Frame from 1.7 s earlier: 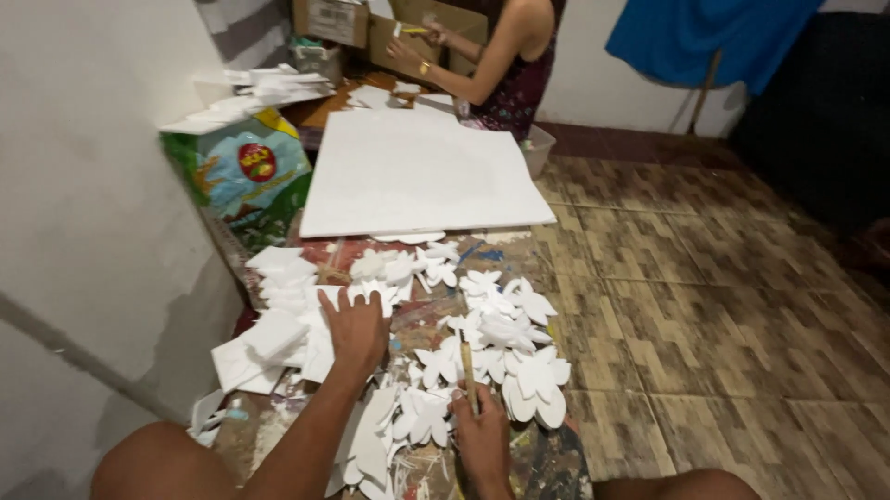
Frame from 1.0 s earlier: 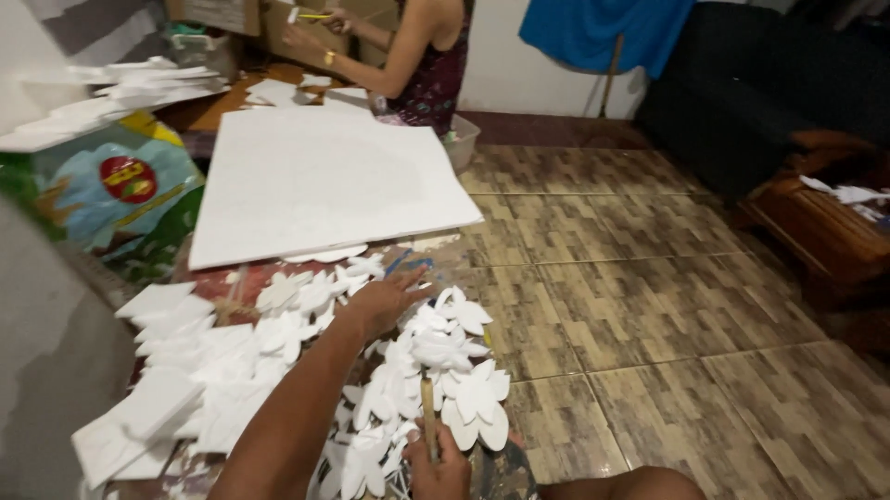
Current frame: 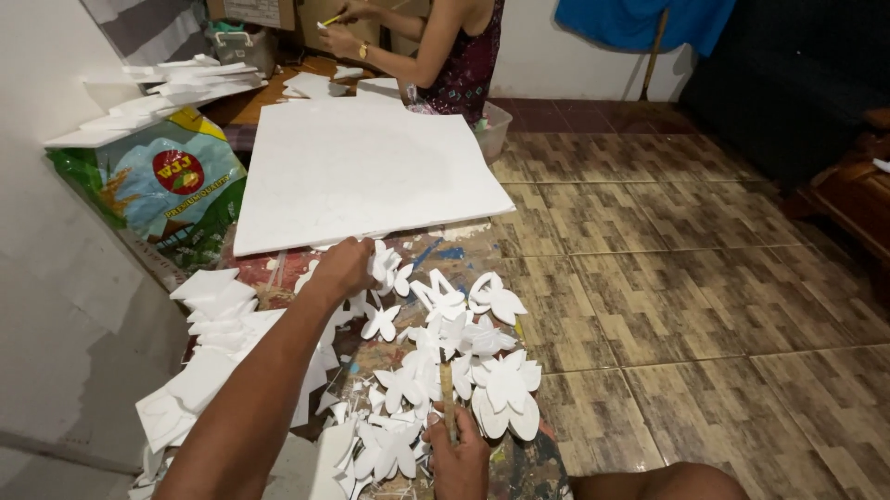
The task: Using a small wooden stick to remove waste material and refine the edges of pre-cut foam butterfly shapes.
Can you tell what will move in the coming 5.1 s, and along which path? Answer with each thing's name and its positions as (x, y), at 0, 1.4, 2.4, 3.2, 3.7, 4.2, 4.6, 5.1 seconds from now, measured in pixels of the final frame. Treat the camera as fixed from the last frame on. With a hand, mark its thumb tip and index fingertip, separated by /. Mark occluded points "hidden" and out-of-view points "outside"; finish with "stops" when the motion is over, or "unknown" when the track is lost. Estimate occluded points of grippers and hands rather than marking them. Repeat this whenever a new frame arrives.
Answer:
small wooden stick tool: (448, 396) (529, 394) (506, 401) (475, 339) (506, 276) (494, 360) (424, 449) (413, 456)
bunch of white foam butterflies: (470, 353) (470, 353) (457, 359) (440, 305) (432, 310) stops
left hand: (376, 289)/(366, 259) (376, 338)/(372, 327) (429, 412)/(391, 361) (406, 338)/(374, 309) (353, 315)/(332, 281) (324, 451)/(310, 415) outside/(308, 450) (287, 495)/(280, 454)
right hand: (437, 429)/(434, 407) (509, 412)/(510, 401) (490, 424)/(508, 407) (459, 359)/(471, 341) (495, 288)/(508, 286) (482, 387)/(499, 357) (415, 477)/(410, 476) (402, 498)/(401, 486)

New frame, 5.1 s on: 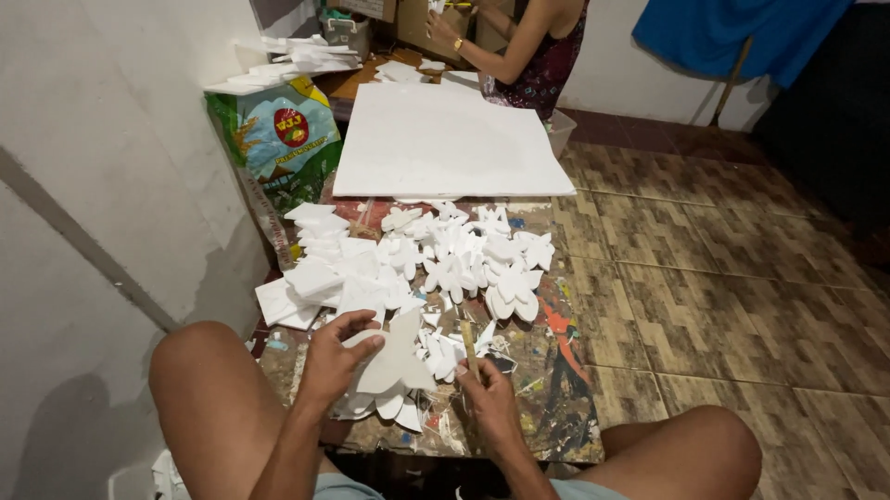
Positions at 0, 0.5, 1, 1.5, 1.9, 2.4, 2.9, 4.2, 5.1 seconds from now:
small wooden stick tool: (470, 347) (488, 342) (489, 339) (491, 334) (471, 333) (440, 336) (454, 334) (432, 345) (427, 349)
large off-white foam butterfly: (394, 357) (424, 369) (428, 383) (426, 358) (421, 336) (416, 335) (416, 335) (414, 336) (409, 334)
left hand: (379, 344)/(375, 318) (402, 367)/(410, 352) (394, 333)/(407, 336) (414, 354)/(419, 353) (404, 335)/(408, 336) (401, 335)/(404, 329) (401, 335)/(404, 338) (402, 338)/(401, 325) (399, 337)/(397, 329)
right hand: (458, 374)/(457, 370) (469, 364)/(469, 349) (472, 364)/(474, 345) (474, 355)/(477, 339) (468, 367)/(476, 338) (452, 371)/(454, 349) (463, 363)/(466, 338) (441, 380)/(445, 352) (441, 384)/(444, 357)

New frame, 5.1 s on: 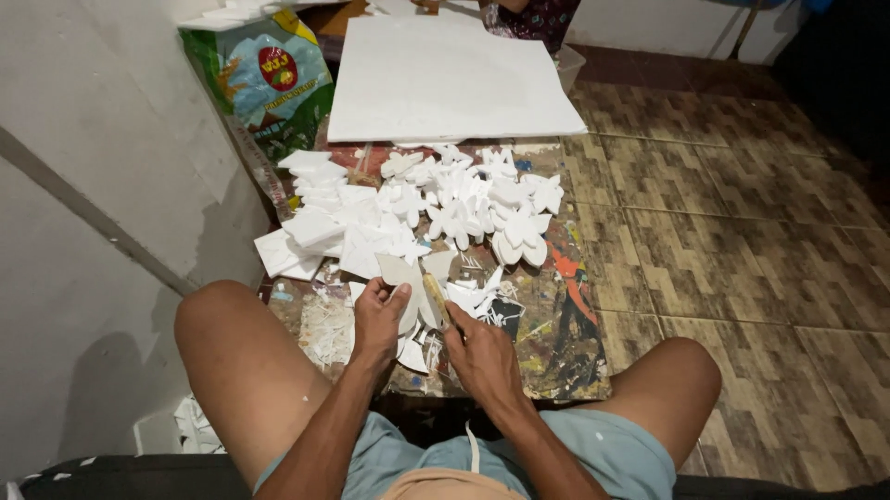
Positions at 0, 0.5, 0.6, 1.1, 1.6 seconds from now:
right hand: (451, 334)/(452, 308) (448, 335)/(445, 305) (446, 335)/(444, 307) (439, 345)/(439, 316) (444, 356)/(441, 324)

